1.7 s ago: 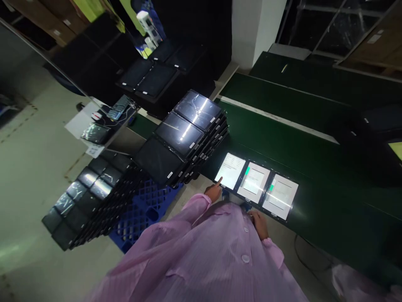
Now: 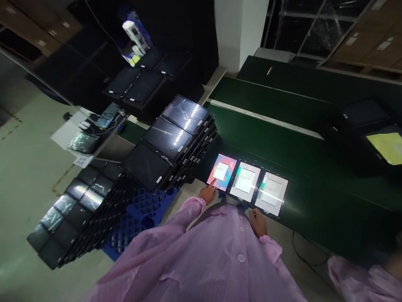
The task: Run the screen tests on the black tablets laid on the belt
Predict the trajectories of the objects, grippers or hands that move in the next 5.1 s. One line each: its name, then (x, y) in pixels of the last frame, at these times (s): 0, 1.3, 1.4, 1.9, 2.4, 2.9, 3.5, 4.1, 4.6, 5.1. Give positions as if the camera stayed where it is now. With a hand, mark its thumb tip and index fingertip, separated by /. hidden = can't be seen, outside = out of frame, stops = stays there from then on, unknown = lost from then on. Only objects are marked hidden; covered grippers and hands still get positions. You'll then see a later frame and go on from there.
left hand: (216, 191)/(215, 193) (245, 200)/(242, 200) (246, 199)/(243, 199) (225, 188)/(223, 191) (211, 193)/(210, 196) (209, 183)/(209, 186) (211, 182)/(209, 177) (219, 175)/(213, 164) (225, 157)/(223, 154) (208, 148)/(210, 151)
right hand: (250, 209)/(250, 215) (268, 204)/(266, 206) (269, 204)/(266, 206) (257, 208)/(254, 214) (236, 206)/(238, 212) (235, 204)/(236, 210) (235, 205)/(236, 211) (235, 208)/(236, 212) (222, 191)/(222, 195) (223, 189)/(222, 192)

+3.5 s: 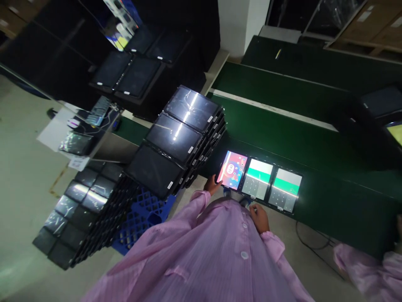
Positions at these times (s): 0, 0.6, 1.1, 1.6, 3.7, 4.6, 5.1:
left hand: (221, 181)/(218, 176) (230, 173)/(222, 162) (234, 154)/(232, 150) (221, 147)/(222, 150) unknown
right hand: (250, 205)/(250, 210) (250, 208)/(250, 211) (235, 191)/(234, 194) (236, 188)/(234, 191) (288, 208)/(287, 210) (290, 203)/(289, 206) (287, 198)/(286, 201)

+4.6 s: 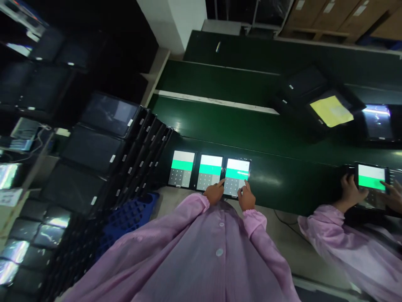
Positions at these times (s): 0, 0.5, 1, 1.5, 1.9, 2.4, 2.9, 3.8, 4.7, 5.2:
left hand: (221, 191)/(222, 192) (219, 197)/(218, 198) (220, 195)/(220, 195) (224, 191)/(224, 192) (208, 192)/(207, 194) (207, 182)/(207, 184) (210, 182)/(212, 182) (202, 189)/(202, 189) unknown
right hand: (240, 189)/(240, 192) (238, 185)/(238, 188) (231, 191)/(230, 193) (239, 185)/(239, 187) (239, 185)/(239, 188) (228, 197)/(226, 200) (228, 204)/(227, 209) (224, 204)/(224, 209) (230, 213)/(226, 205) unknown

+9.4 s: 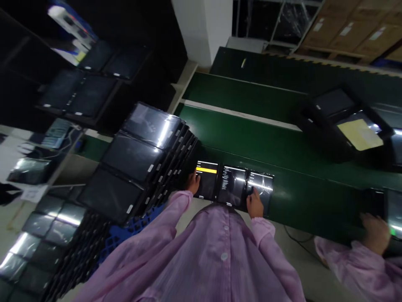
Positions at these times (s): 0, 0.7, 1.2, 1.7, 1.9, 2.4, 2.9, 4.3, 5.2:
left hand: (199, 176)/(196, 170) (194, 178)/(193, 178) (197, 181)/(194, 178) (222, 207)/(220, 208) (222, 208)/(219, 209) (223, 212)/(222, 213) (223, 210)/(222, 212) (203, 177)/(201, 180) (202, 183)/(200, 187)
right hand: (249, 196)/(248, 199) (271, 204)/(272, 203) (271, 203)/(272, 204) (270, 203)/(271, 203) (270, 204)/(271, 204) (270, 203)/(271, 204) (269, 203)/(270, 204) (245, 195)/(244, 198) (247, 196)/(246, 199)

